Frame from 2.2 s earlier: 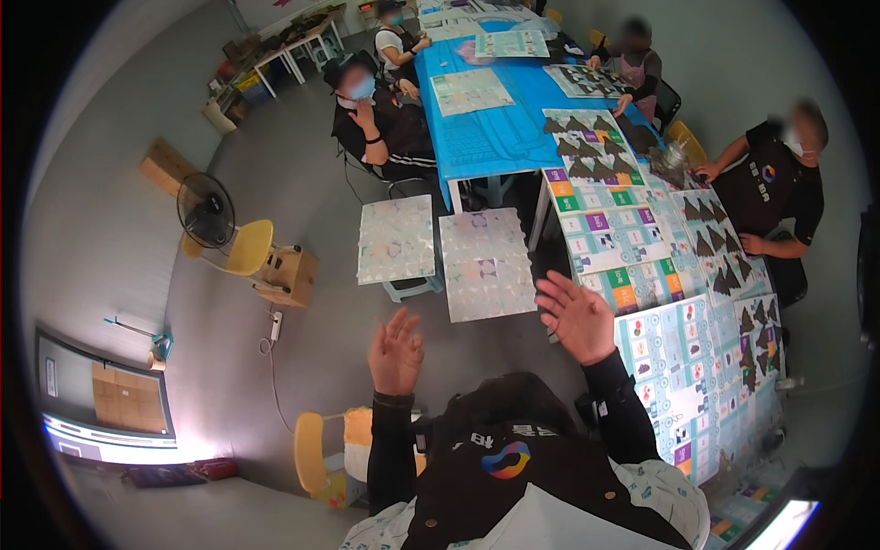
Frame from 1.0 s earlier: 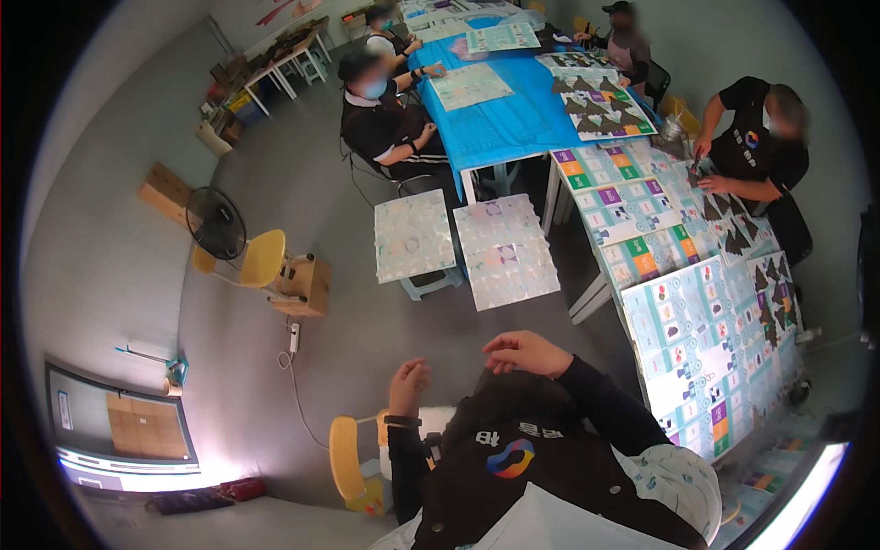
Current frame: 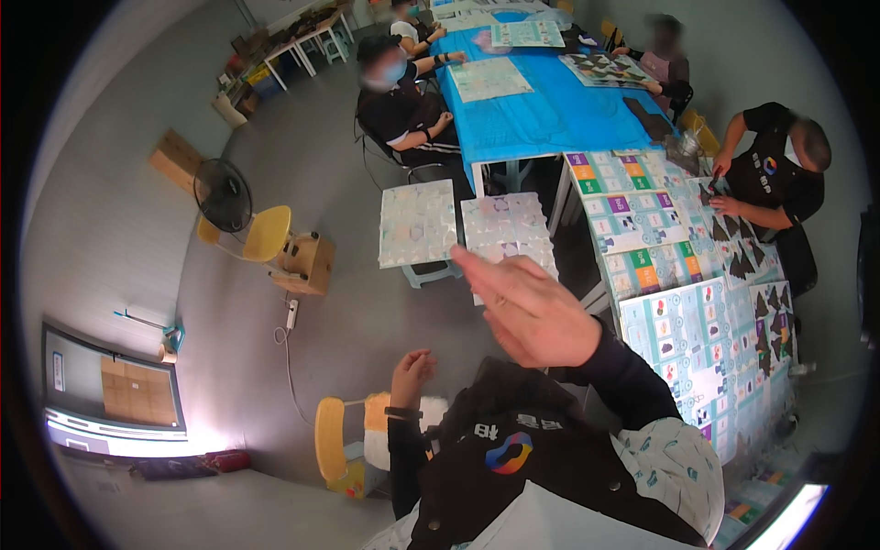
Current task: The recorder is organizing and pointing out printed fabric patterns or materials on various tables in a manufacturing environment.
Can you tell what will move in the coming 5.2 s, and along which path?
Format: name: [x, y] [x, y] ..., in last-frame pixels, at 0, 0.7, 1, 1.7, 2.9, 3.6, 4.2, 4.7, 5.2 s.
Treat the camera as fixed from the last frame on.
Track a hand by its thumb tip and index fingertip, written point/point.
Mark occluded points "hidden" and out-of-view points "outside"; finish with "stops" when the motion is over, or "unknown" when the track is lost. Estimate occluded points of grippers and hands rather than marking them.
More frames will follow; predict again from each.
left hand: [421, 357]/[427, 352] [430, 357]/[442, 342] [403, 372]/[420, 358] [503, 321]/[511, 320] [466, 320]/[466, 324] [451, 378]/[456, 382] [458, 363]/[460, 368] [465, 365]/[470, 372] [331, 317]/[332, 311]
right hand: [503, 316]/[465, 275] [528, 360]/[508, 357] [543, 307]/[542, 321] [589, 366]/[585, 366] [617, 360]/[616, 363] [618, 344]/[621, 350] [578, 295]/[581, 297] [749, 234]/[736, 252] [628, 173]/[624, 182]

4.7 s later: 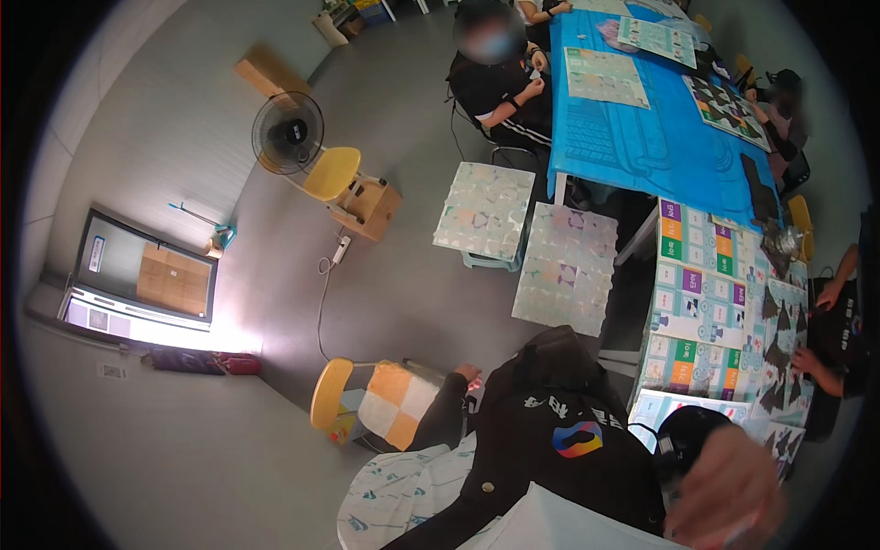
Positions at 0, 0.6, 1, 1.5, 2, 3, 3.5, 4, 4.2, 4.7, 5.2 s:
left hand: [481, 368]/[483, 376] [358, 302]/[361, 295] [228, 368]/[222, 357] [210, 395]/[200, 377] [369, 541]/[352, 504] outside/[563, 529] [575, 535]/[585, 509] outside/[555, 520] outside/[542, 526] outside/[536, 527] [506, 547]/[518, 512]
right hand: [729, 519]/[702, 528] [688, 365]/[675, 373] [589, 460]/[574, 458] [648, 229]/[613, 192] [662, 193]/[646, 147] [653, 45]/[664, 36] [524, 368]/[477, 354] [511, 379]/[448, 392] [525, 383]/[469, 392] [546, 403]/[498, 405] [593, 369]/[562, 355]

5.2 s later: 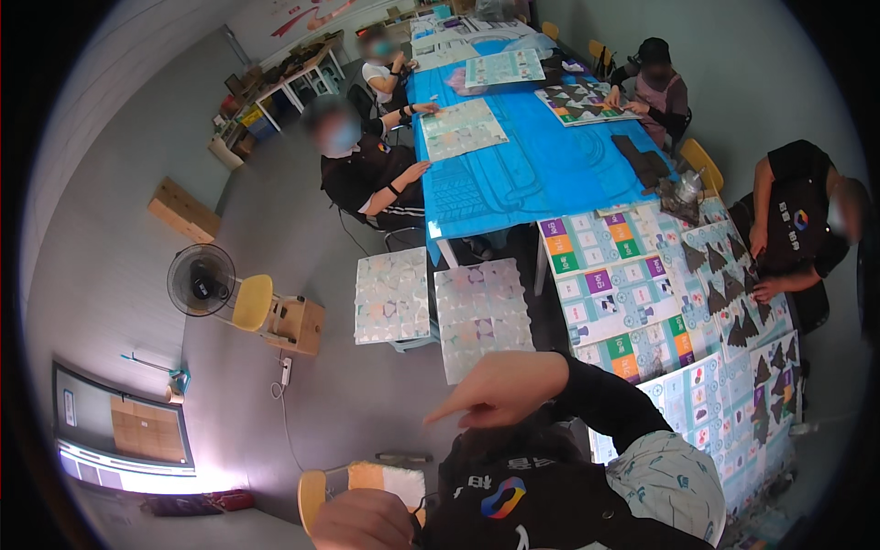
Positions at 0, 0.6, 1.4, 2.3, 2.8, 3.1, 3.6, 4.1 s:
right hand: [472, 424]/[434, 423] [726, 302]/[732, 252] [483, 436]/[430, 435] [497, 409]/[465, 401] [499, 404]/[472, 396] [499, 402]/[472, 394] [494, 405]/[461, 397] [471, 453]/[417, 440]

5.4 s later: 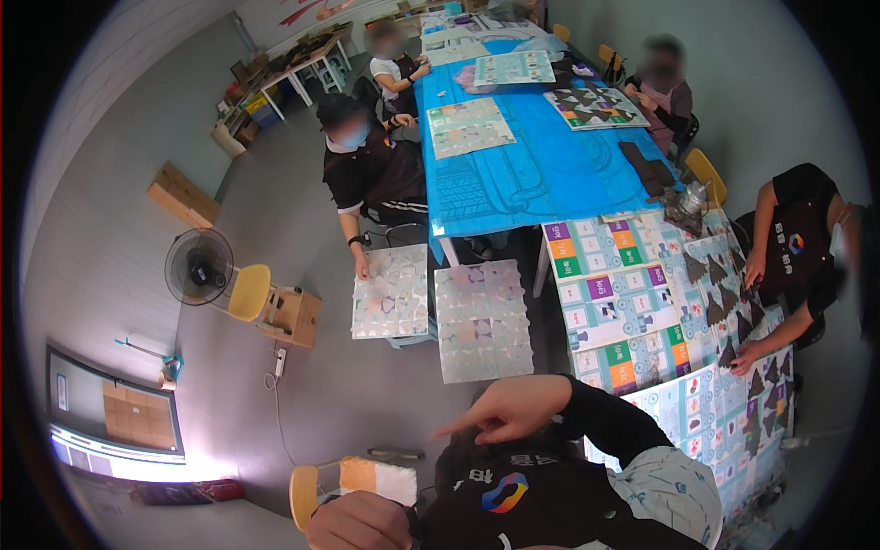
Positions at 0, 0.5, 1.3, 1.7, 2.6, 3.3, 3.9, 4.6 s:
left hand: outside outside [225, 432]/[242, 401] [260, 436]/[268, 391] [117, 423]/[95, 307] outside/[348, 549] outside [363, 512]/[389, 496]
right hand: [485, 442]/[441, 433] [489, 434]/[453, 425] [515, 376]/[487, 353] [668, 427]/[627, 410] [588, 326]/[574, 316] [553, 353]/[542, 348] [547, 356]/[536, 350] [553, 365]/[543, 360]

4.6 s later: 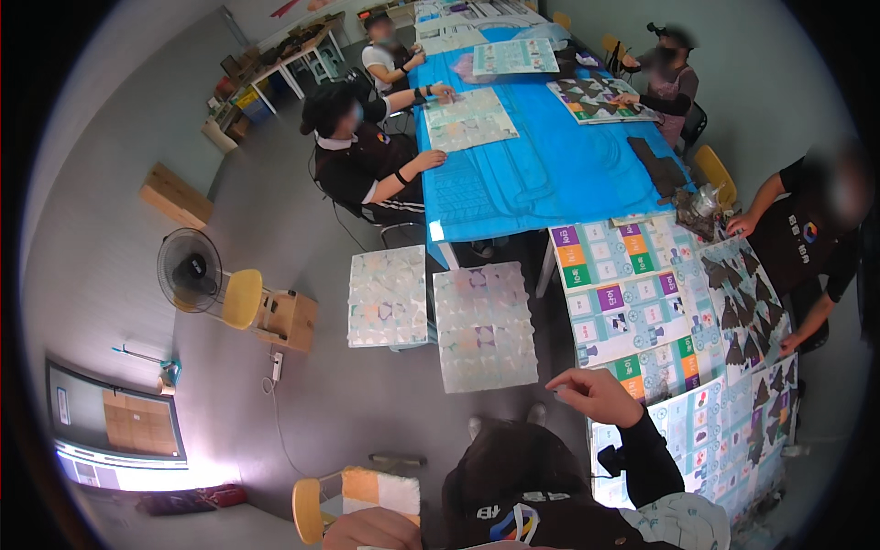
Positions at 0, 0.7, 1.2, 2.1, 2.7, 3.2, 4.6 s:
left hand: outside [400, 492]/[414, 485] [390, 508]/[415, 496] [364, 546]/[410, 525] outside outside outside
right hand: [565, 395]/[554, 389] [556, 388]/[548, 365] [556, 390]/[547, 371] [555, 392]/[544, 373] [553, 389]/[542, 369] [552, 396]/[540, 376] [520, 418]/[501, 390]

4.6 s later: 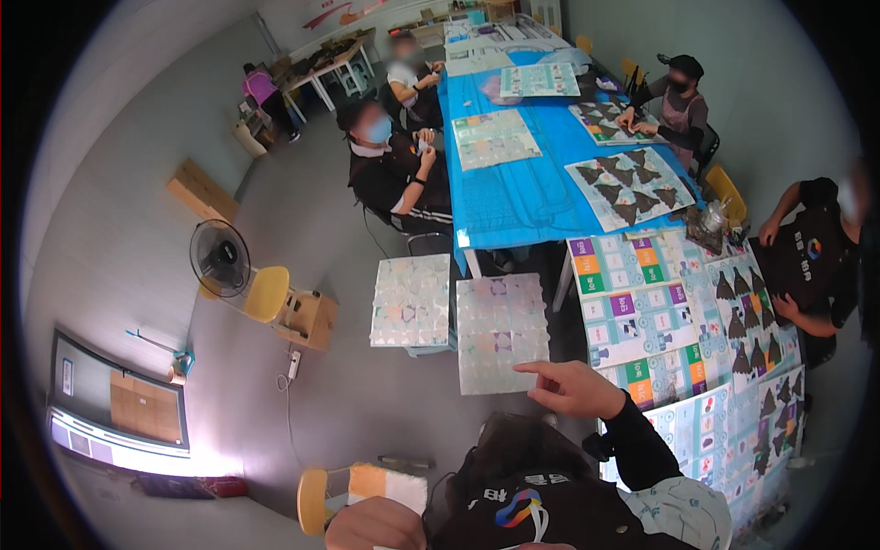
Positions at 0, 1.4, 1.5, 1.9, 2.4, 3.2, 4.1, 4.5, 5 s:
left hand: outside outside outside outside outside outside outside [169, 514]/[161, 469] unknown
right hand: [537, 395]/[521, 368] [535, 401]/[521, 378] [535, 401]/[521, 378] [534, 402]/[521, 383] [534, 405]/[523, 386] [526, 274]/[513, 211] [473, 378]/[415, 383] [436, 472]/[389, 471] [524, 416]/[498, 410]

